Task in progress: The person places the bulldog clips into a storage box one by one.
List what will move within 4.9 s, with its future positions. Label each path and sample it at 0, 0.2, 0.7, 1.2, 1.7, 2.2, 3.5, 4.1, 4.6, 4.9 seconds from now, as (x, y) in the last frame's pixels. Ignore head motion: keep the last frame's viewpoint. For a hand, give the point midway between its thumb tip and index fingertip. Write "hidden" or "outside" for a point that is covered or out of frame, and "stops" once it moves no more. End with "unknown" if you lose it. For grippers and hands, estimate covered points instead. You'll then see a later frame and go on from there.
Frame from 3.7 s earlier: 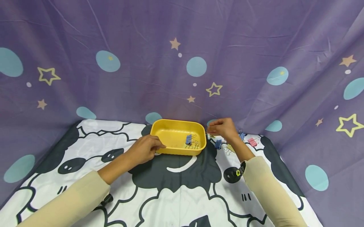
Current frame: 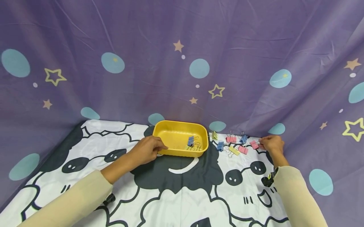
pink bulldog clip: (254, 145) (255, 146) (257, 146) (257, 143) (250, 137) (240, 135) (213, 130) (201, 131) (191, 134) (187, 136)
right hand: (256, 141) (257, 143) (259, 145) (258, 142) (251, 136) (243, 133) (216, 126) (204, 127) (192, 128) (188, 129)

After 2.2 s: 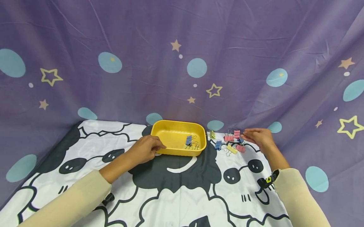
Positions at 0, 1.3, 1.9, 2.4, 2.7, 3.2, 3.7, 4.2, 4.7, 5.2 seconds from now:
pink bulldog clip: (237, 134) (211, 129) (199, 131) (189, 133) (186, 135) (179, 140) (178, 144) stops
right hand: (240, 131) (214, 125) (201, 126) (190, 127) (186, 129) (179, 131) (185, 131) (197, 129) (209, 127) (225, 128)

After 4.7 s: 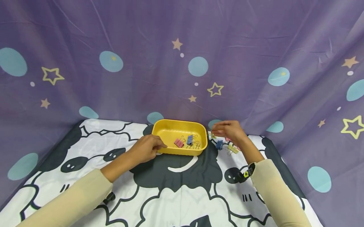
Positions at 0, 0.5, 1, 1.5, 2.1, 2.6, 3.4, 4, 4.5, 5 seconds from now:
pink bulldog clip: (242, 148) (242, 148) (242, 148) (242, 148) (242, 148) (242, 146) (242, 145) (243, 138) (229, 130) (211, 128)
right hand: (210, 126) (226, 128) (239, 131) (243, 135) (241, 140) (245, 143) (245, 144) (245, 137) (232, 127) (214, 124)

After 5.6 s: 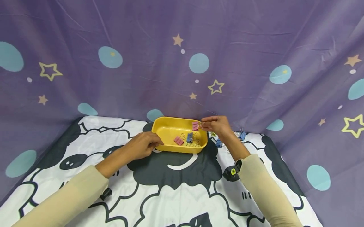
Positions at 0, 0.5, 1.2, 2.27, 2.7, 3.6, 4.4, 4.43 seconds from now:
pink bulldog clip: (196, 127) (189, 129) (181, 133) stops
right hand: (198, 122) (189, 124) (184, 125) (205, 122) (214, 124) (228, 144) (236, 145) (237, 145)

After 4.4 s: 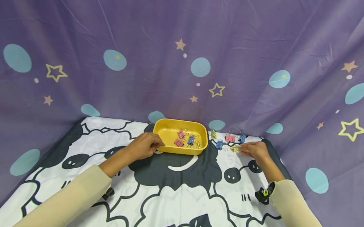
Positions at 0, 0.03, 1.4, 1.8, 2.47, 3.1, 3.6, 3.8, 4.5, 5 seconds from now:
yellow bulldog clip: (235, 149) (235, 149) (225, 133) (213, 128) (192, 130) (178, 136) (172, 141) stops
right hand: (236, 147) (237, 147) (228, 132) (216, 127) (196, 127) (180, 132) (174, 138) (175, 137) (191, 128) (205, 127)

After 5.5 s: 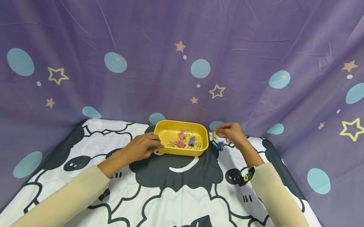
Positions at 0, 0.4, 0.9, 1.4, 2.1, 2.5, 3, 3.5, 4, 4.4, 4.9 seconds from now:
blue bulldog clip: (220, 146) (220, 146) (220, 146) (220, 146) (222, 146) (222, 143) (219, 137) (214, 132) (206, 128) (199, 129) (196, 130)
right hand: (212, 129) (216, 132) (222, 136) (225, 140) (224, 143) (225, 141) (223, 136) (216, 130) (209, 126) (202, 125) (198, 125)

